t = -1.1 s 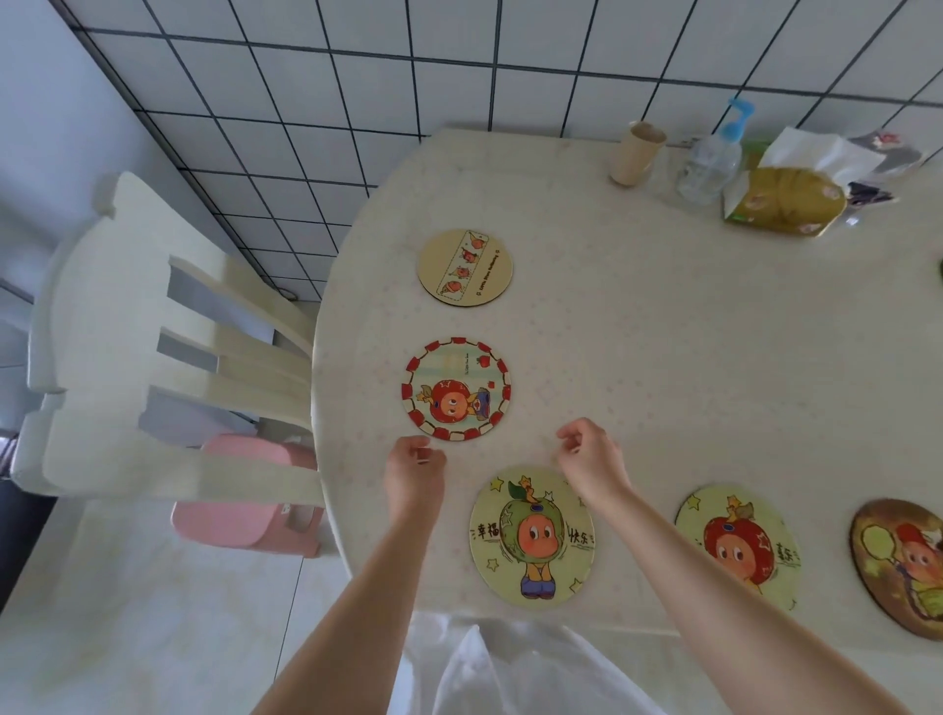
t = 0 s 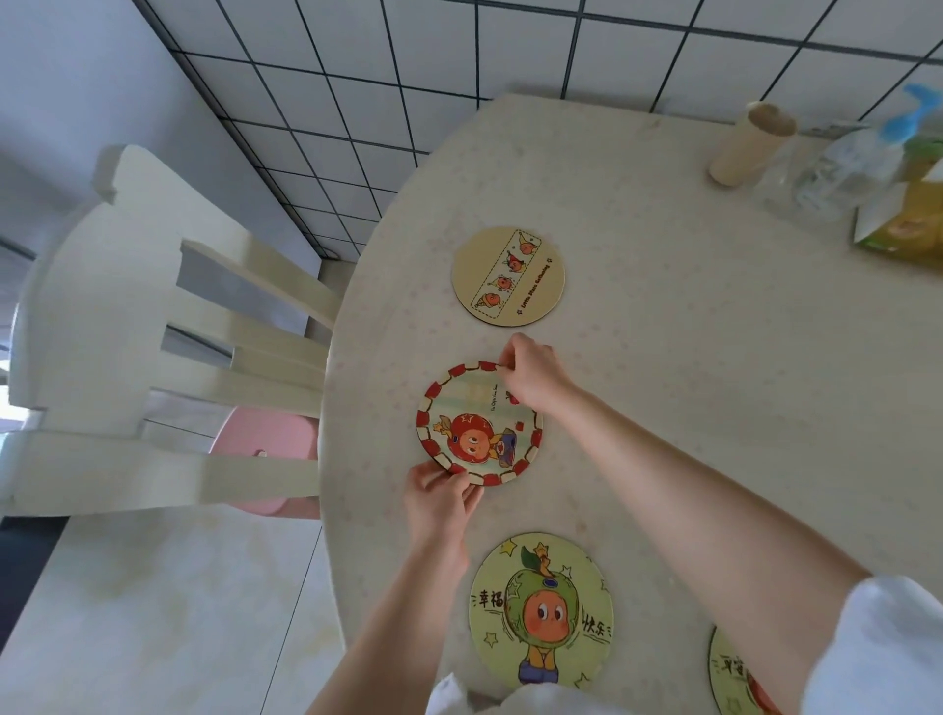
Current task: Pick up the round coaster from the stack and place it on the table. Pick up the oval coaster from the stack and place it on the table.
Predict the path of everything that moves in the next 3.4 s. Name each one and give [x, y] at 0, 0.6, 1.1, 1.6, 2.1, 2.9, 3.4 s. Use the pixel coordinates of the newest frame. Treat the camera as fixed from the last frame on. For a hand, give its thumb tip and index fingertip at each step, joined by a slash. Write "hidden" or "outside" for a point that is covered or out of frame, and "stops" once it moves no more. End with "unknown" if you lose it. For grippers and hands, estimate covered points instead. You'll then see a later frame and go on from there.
tan round coaster with cartoon strip: [508, 276] [508, 276] [508, 276] [508, 276] [509, 275] [507, 252] [507, 259]
left hand: [466, 477]/[453, 462] [434, 407]/[442, 391] [431, 394]/[436, 386] [463, 342]/[461, 316] [466, 323]/[448, 298] [460, 250]/[457, 226] [454, 250]/[458, 232]
right hand: [507, 365]/[503, 362] [544, 429]/[542, 431] [549, 421]/[548, 428] [578, 285]/[569, 287] [556, 234]/[544, 222] [566, 254]/[563, 241] [567, 264]/[551, 258]

